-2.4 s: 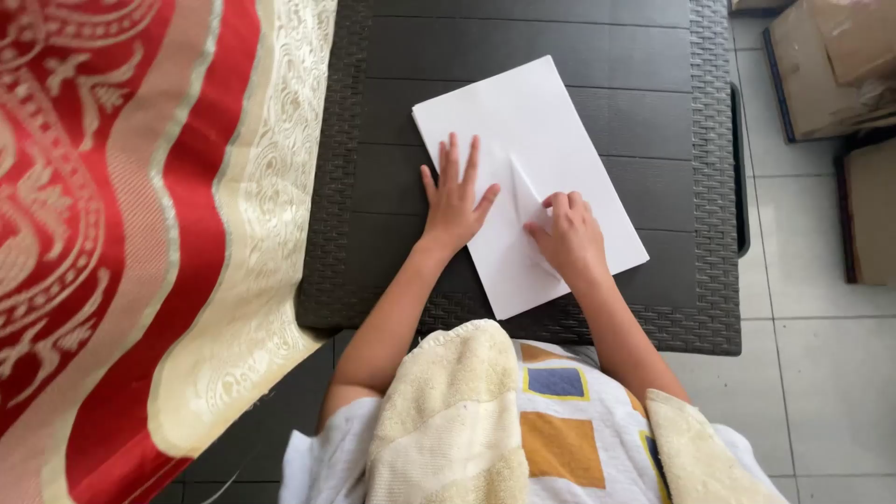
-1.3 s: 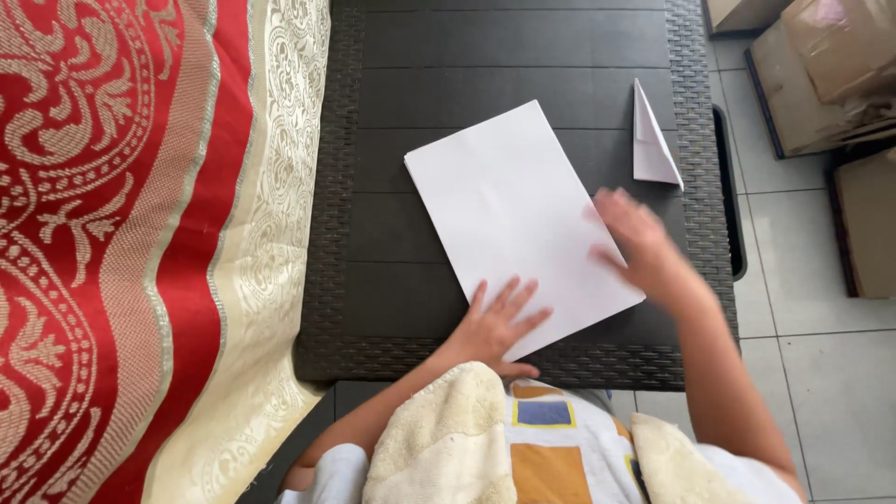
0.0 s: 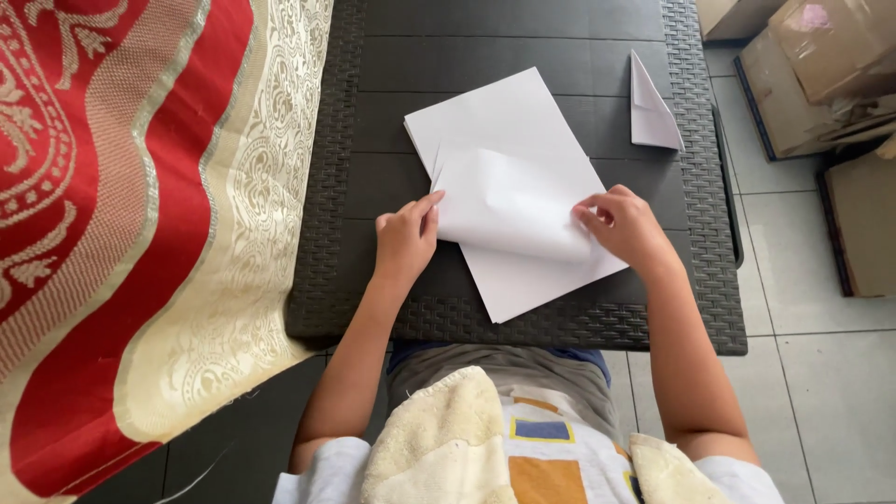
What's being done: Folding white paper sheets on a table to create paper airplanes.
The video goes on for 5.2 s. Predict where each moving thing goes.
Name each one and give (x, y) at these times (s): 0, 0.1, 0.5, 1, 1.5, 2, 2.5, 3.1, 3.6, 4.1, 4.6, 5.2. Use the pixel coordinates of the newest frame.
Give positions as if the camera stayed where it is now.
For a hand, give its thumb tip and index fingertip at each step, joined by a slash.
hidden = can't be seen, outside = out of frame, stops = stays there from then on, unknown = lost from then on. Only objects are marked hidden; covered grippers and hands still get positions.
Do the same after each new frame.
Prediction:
white paper sheet with folds: (518, 207) (509, 211) (502, 199) (516, 176) (506, 185) (507, 185) (510, 185) (510, 185) (508, 187) (502, 189) (505, 190) (507, 195)
flat white paper sheet: (497, 133) (497, 133) (497, 133) (575, 178) (558, 195) (555, 136) stops
left hand: (434, 213)/(442, 195) (440, 219)/(435, 201) (441, 198)/(438, 171) (558, 211)/(544, 178) (533, 222)/(525, 192) (534, 216)/(533, 186) (535, 217)/(534, 187) (536, 217)/(535, 188) (536, 218)/(534, 188) (537, 221)/(533, 189) (455, 155)/(461, 127) (524, 329)/(538, 282)
right hand: (582, 217)/(580, 212) (567, 220)/(572, 219) (554, 216)/(559, 185) (552, 257)/(567, 223) (572, 221)/(572, 195) (571, 215)/(567, 187) (571, 217)/(567, 187) (571, 218)/(568, 188) (571, 219)/(568, 187) (518, 172)/(523, 128) (505, 190)/(508, 150) (501, 190)/(503, 151)

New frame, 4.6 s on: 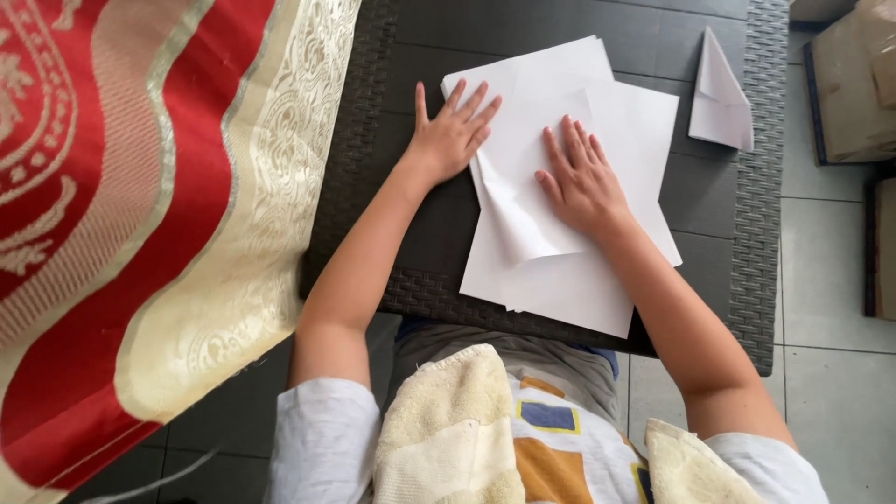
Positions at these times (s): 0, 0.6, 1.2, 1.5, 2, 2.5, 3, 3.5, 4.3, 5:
white paper sheet with folds: (539, 175) (540, 180) (559, 240) (564, 230) (585, 208) (594, 218) (594, 217) (597, 216) (597, 216) (610, 211)
left hand: (489, 128)/(499, 97) (539, 326)/(561, 278) (517, 344)/(545, 268) (527, 314)/(543, 285) (524, 231)/(506, 234) (541, 200)/(529, 186) (544, 191)/(535, 176) (549, 187)/(538, 170) (552, 184)/(542, 168) (578, 157)/(590, 162)
right hand: (538, 175)/(548, 130) (534, 173)/(542, 130) (558, 253)/(559, 209) (610, 359)/(606, 274) (640, 248)/(640, 250) (646, 235)/(671, 219) (645, 235)/(667, 216) (649, 230)/(666, 216) (656, 231)/(666, 220) (687, 243)/(694, 254)

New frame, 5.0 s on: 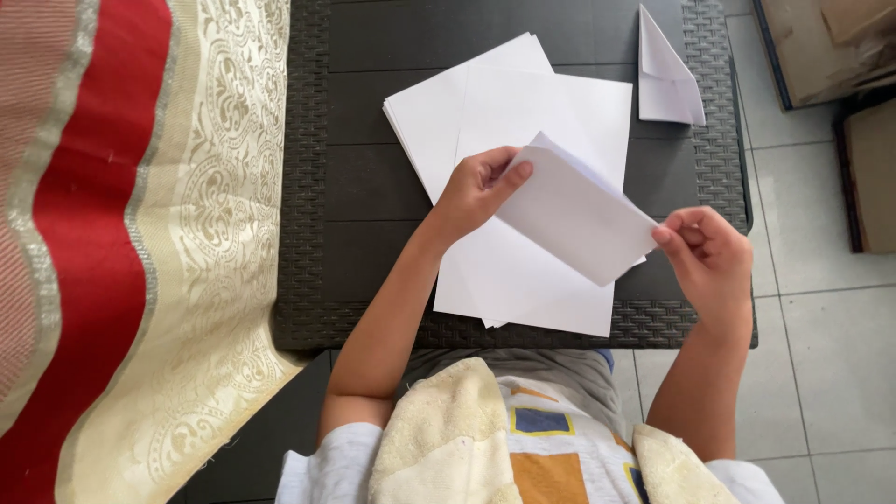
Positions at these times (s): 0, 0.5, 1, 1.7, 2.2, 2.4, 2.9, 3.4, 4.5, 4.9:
white paper sheet with folds: (574, 210) (592, 284) (592, 315) (590, 324) (551, 253) (551, 165) (558, 158) (561, 159) stops
left hand: (528, 164)/(544, 164) (577, 243)/(560, 254) (571, 264)/(569, 267) (566, 260)/(571, 270) (521, 176)/(512, 205) (503, 63)/(511, 44) (520, 116)/(532, 101) (541, 158)/(542, 104) (543, 173)/(537, 123) (540, 184)/(522, 113)
right hand: (658, 228)/(667, 238) (607, 201)/(612, 207) (592, 234)/(593, 232) (594, 229)/(595, 240) (593, 223)/(592, 220) (588, 145)/(598, 171) (596, 142)/(597, 156) (598, 143)/(601, 158) (600, 140)/(602, 152) (592, 133)/(595, 144)

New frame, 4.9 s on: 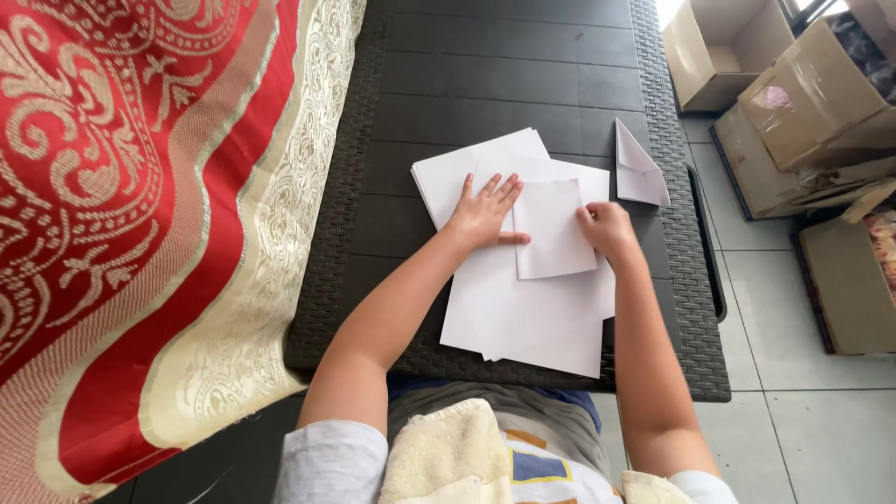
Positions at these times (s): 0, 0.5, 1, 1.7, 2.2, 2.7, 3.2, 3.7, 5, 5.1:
left hand: (533, 241)/(521, 186) (534, 238)/(522, 191) (536, 233)/(521, 193) (509, 211)/(519, 186) (513, 208)/(520, 187) (512, 181)/(516, 176) (510, 182)/(512, 176) (514, 178)/(515, 174) (524, 211)/(525, 190) (522, 213)/(522, 191)
right hand: (577, 207)/(580, 218) (576, 176)/(584, 179) (531, 227)/(529, 220) (531, 233)/(532, 232) (526, 232)/(523, 234) (531, 233)/(528, 234) (528, 235)/(525, 234) stops

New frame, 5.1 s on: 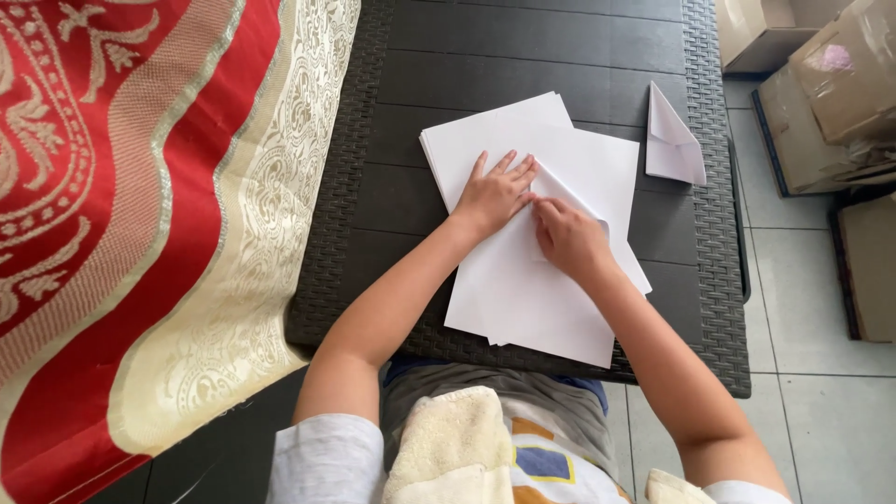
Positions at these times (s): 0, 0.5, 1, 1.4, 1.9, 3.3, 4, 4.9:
white paper sheet with folds: (566, 213) (551, 226) (552, 226) (561, 222) (546, 211) stops
left hand: (535, 194)/(537, 169) (529, 195)/(531, 178) (532, 207)/(536, 171) (538, 204)/(535, 169) (533, 208)/(529, 173) (524, 205)/(531, 165) (521, 199)/(526, 163) (518, 159)/(515, 152)
right hand: (540, 225)/(539, 215) (522, 111)/(520, 99) (557, 182)/(578, 150) (578, 219)/(596, 215) (542, 237)/(539, 233) (538, 232)/(530, 209) stops

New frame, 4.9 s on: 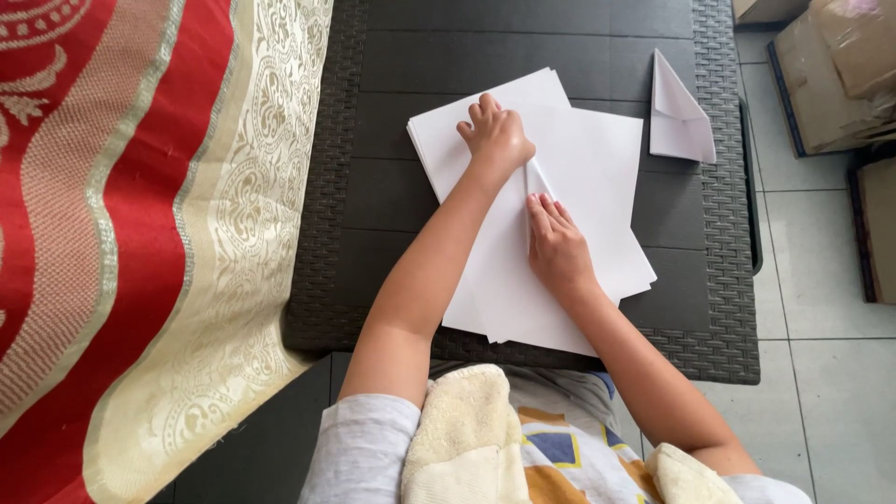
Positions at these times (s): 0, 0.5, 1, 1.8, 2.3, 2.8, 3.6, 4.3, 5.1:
white paper sheet with folds: (545, 193) (543, 194) (543, 193) (543, 195) (554, 225) (540, 235) (548, 219) (691, 91) (679, 125)
flat white paper sheet: (526, 231) (526, 231) (526, 231) (526, 231) (526, 231) (526, 231) (526, 231) (526, 231) (542, 241)
left hand: (515, 142)/(512, 134) (518, 140)/(514, 147) (514, 141)/(514, 152) (521, 144)/(510, 101) (537, 181)/(547, 147) (533, 185)/(547, 152) (539, 164)/(539, 122) (524, 160)/(516, 113) (500, 226)/(498, 187)
right hand: (537, 224)/(530, 200) (540, 224)/(532, 200) (542, 225)/(532, 200) (542, 230)/(534, 203) (567, 122)/(564, 125) (540, 167)/(553, 125) (522, 252)/(559, 211) (687, 140)/(704, 104) (624, 290)/(648, 255)

